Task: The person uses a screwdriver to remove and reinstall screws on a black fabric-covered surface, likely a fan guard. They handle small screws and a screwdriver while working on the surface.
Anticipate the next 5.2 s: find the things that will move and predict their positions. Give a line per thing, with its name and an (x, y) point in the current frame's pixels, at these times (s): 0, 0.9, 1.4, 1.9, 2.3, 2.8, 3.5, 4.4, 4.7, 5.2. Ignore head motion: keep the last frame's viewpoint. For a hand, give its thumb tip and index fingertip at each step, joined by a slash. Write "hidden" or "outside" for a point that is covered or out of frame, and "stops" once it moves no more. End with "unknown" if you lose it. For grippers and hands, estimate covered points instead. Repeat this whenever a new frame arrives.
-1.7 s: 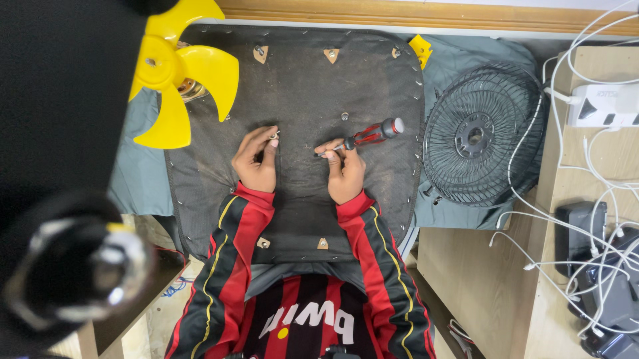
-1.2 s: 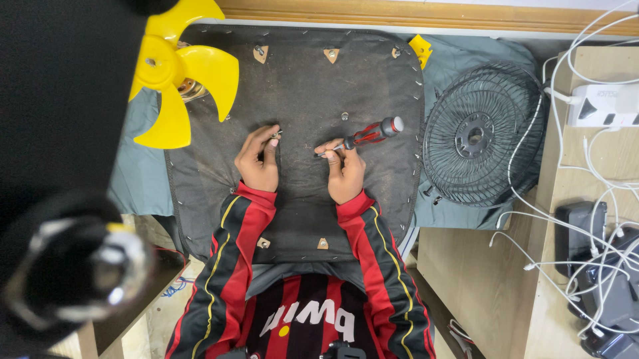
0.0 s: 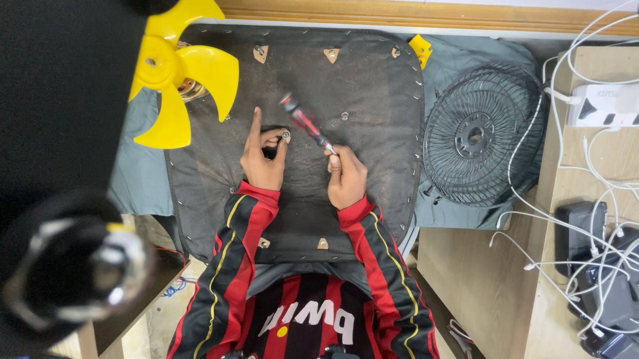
red and black screwdriver: (313, 132) (316, 149) (312, 158) (313, 149) (331, 149) (401, 144) (394, 139) (405, 157) (376, 162) (364, 154)
small metal part with round head: (286, 136) (284, 134) (284, 133) (284, 134) (285, 135) (275, 141) (246, 148) (250, 149) (267, 153) (273, 148)
left hand: (284, 139)/(255, 107) (283, 140)/(251, 107) (284, 139)/(254, 107) (284, 140)/(258, 111) (284, 138)/(273, 120) (278, 143)/(274, 128) (252, 150)/(248, 141) (253, 151)/(249, 140) (272, 154)/(270, 146) (290, 154)/(294, 135)
right hand: (331, 155)/(328, 152) (347, 168)/(344, 163) (338, 172)/(337, 168) (339, 166)/(338, 162) (354, 167)/(353, 163) (368, 160)/(375, 160) (385, 167)/(381, 170) (359, 161)/(365, 157) (339, 159)/(342, 156) (328, 153)/(332, 150)

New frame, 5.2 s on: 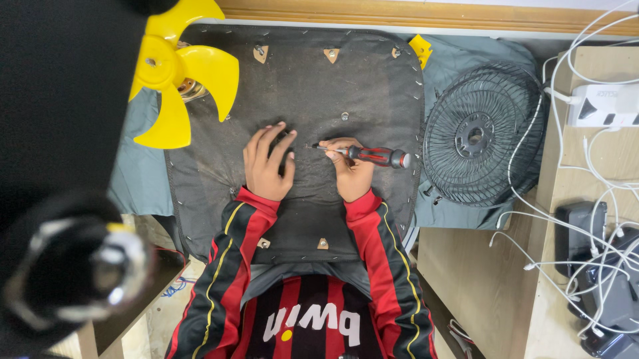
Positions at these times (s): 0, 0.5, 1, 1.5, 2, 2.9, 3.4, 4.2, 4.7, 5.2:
red and black screwdriver: (363, 154) (364, 155) (327, 114) (319, 115) stops
small metal part with round head: (272, 147) (279, 142) (285, 136) stops
short thin wire: (307, 147) hidden hidden hidden (305, 163) (306, 164) (303, 161) (305, 161) (309, 167) (309, 164)
left hand: (290, 153)/(293, 134) (306, 150)/(303, 148) (295, 160)/(293, 159) (299, 158)/(298, 156) (299, 161)/(298, 159) (301, 163)/(299, 160) (292, 160)/(289, 151) (298, 162)/(297, 160) stops
right hand: (328, 152)/(331, 149) (326, 153)/(330, 150) (326, 152)/(328, 141) (314, 161)/(316, 151) (313, 163)/(315, 159) (313, 164)/(314, 159) (313, 164)/(316, 160) (312, 166)/(316, 159) (310, 165)/(314, 162) (313, 165)/(319, 162)

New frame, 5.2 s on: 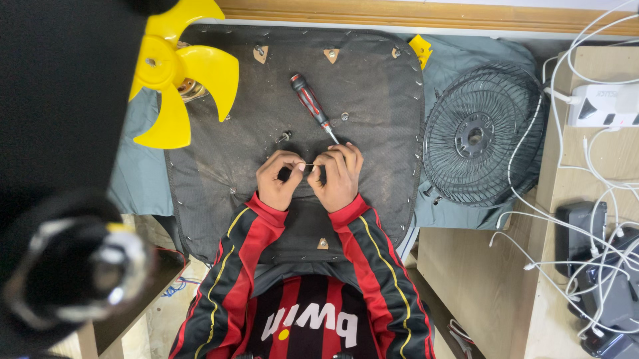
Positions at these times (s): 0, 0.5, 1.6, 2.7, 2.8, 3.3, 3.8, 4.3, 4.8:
right hand: (313, 164)/(319, 161) (316, 163)/(321, 160) (311, 167)/(312, 163) (326, 163)/(331, 158) (332, 161)/(336, 156) (311, 167)/(312, 165) stops

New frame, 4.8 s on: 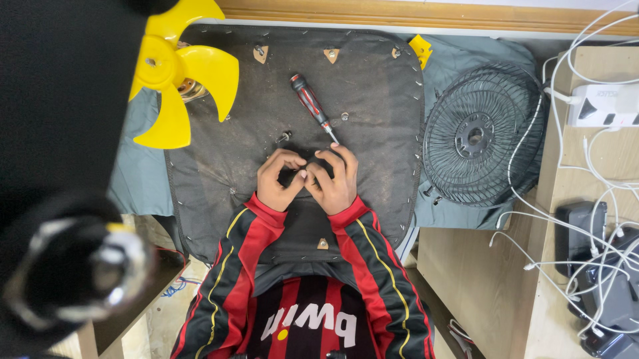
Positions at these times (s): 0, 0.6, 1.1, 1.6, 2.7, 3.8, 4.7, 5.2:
right hand: (311, 169)/(312, 166) (310, 169)/(311, 165) (323, 166)/(326, 161) (317, 168)/(317, 165) (316, 167)/(316, 166) (312, 172)/(311, 169) (324, 167)/(326, 164) (334, 160)/(334, 153)

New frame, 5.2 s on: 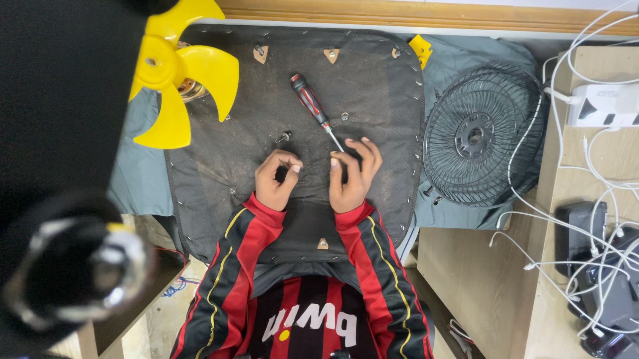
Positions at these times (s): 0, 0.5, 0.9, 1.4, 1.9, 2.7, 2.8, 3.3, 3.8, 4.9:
right hand: (334, 160)/(335, 154) (312, 170)/(311, 163) (321, 168)/(322, 165) (316, 168)/(316, 162) (327, 166)/(330, 161) (312, 167)/(312, 163) (312, 168)/(312, 164) (309, 169)/(310, 167) (308, 171)/(309, 168) (307, 174)/(309, 170)

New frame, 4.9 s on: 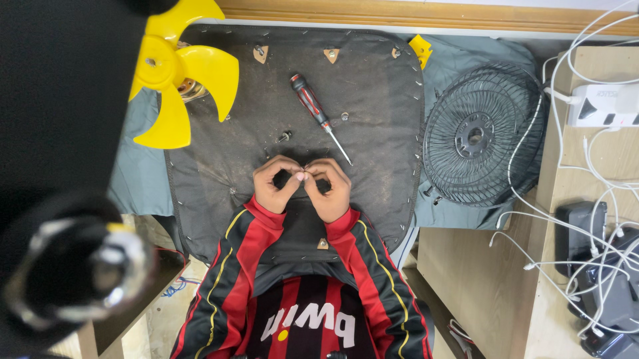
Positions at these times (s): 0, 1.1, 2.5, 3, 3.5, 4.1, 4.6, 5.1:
short thin wire: (304, 171) (302, 168) (313, 181) (312, 183) (306, 176) (310, 181) (316, 175) (316, 180)
left hand: (301, 173)/(298, 171) (299, 170)/(298, 171) (305, 186)/(308, 179) (308, 187)/(305, 181) (301, 177)/(301, 175) (307, 183)/(305, 177) (298, 185)/(296, 168) (309, 184)/(307, 177)
right hand: (306, 174)/(308, 170) (304, 175)/(304, 164) (319, 186)/(316, 183) (316, 187)/(315, 183) (328, 176)/(325, 164) (316, 181)/(312, 179) (324, 179)/(321, 177) (318, 183)/(316, 181)

